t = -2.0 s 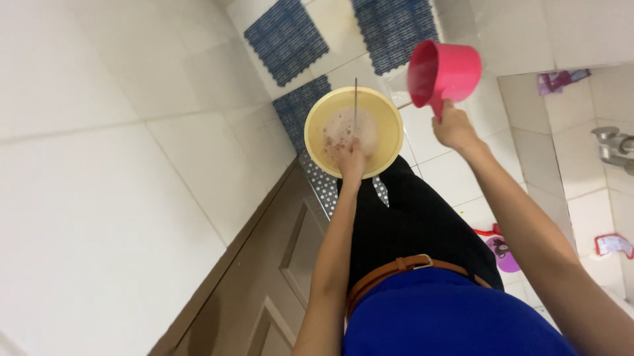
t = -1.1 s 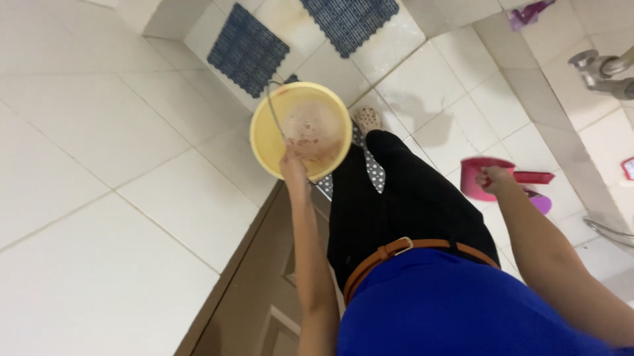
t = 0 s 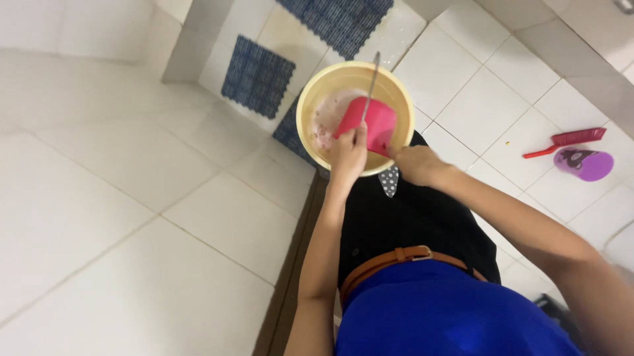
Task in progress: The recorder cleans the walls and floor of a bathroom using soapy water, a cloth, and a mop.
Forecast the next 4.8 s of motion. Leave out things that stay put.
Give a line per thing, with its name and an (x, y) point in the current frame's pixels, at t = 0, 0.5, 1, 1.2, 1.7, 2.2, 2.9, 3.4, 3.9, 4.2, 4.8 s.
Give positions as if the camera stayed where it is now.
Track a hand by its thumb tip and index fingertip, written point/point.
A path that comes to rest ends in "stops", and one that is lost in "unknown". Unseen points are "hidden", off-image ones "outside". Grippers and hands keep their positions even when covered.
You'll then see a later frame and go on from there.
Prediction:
yellow plastic bucket: (355, 119) (420, 130) (451, 142) (445, 145) (359, 154) (279, 170) (367, 141) (552, 212) outside (633, 286) outside
pink-red water dipper: (367, 127) (391, 129) (478, 162) (540, 186) (512, 172) outside (494, 178) (528, 210) (551, 231) (595, 276) (604, 323)
left hand: (365, 122)/(364, 142) (434, 141)/(417, 151) (447, 148)/(433, 155) (434, 145)/(420, 155) (348, 154)/(348, 164) (269, 162)/(278, 170) (368, 146)/(368, 153) (554, 221)/(524, 225) outside/(612, 296) outside/(607, 283) outside
right hand: (403, 164)/(392, 150) (381, 166)/(385, 161) (514, 228)/(498, 211) (578, 257)/(558, 238) (513, 174)/(515, 178) (515, 23)/(512, 33) (498, 234)/(491, 227) (524, 251)/(522, 239) (526, 251)/(523, 250) (580, 310)/(570, 297) (589, 338)/(583, 337)

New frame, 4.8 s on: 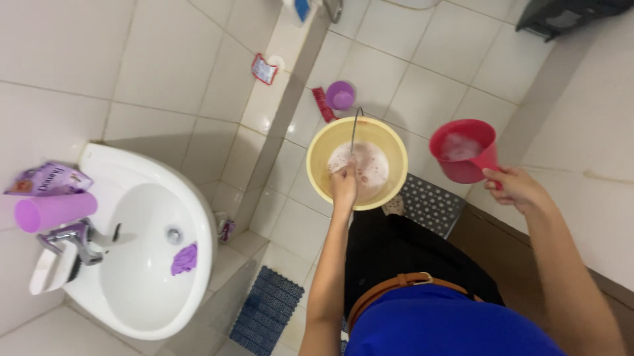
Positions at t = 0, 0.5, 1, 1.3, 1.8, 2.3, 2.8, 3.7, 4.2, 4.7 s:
yellow plastic bucket: (357, 163) (311, 143) (300, 137) (321, 135) (378, 117) (408, 90) (449, 52) outside outside outside
pink-red water dipper: (464, 150) (447, 52) (474, 131) (497, 190) (512, 115) (408, 123) (408, 95) outside stops
left hand: (351, 159)/(359, 176) (304, 144)/(310, 161) (287, 133)/(295, 152) (315, 136)/(320, 141) (377, 110)/(379, 123) (421, 83)/(416, 105) (480, 34)/(465, 57) outside outside outside
right hand: (484, 169)/(485, 174) (443, 47)/(445, 46) (488, 128)/(488, 130) (479, 180)/(478, 182) (460, 145)/(467, 141) (444, 139)/(438, 131) (445, 87)/(444, 79) outside outside outside

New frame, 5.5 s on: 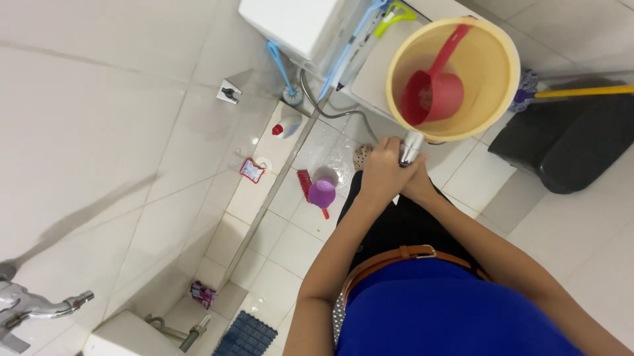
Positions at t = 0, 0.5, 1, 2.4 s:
chrome bidet sprayer with hose: (410, 149) (436, 135) (422, 132) (442, 127)
left hand: (421, 158)/(399, 146) (417, 163)/(411, 175) (419, 169)/(413, 188) (436, 166)/(424, 171)
right hand: (381, 170)/(388, 152) (431, 134)/(427, 144) (421, 131)/(415, 144) (433, 125)/(436, 130)

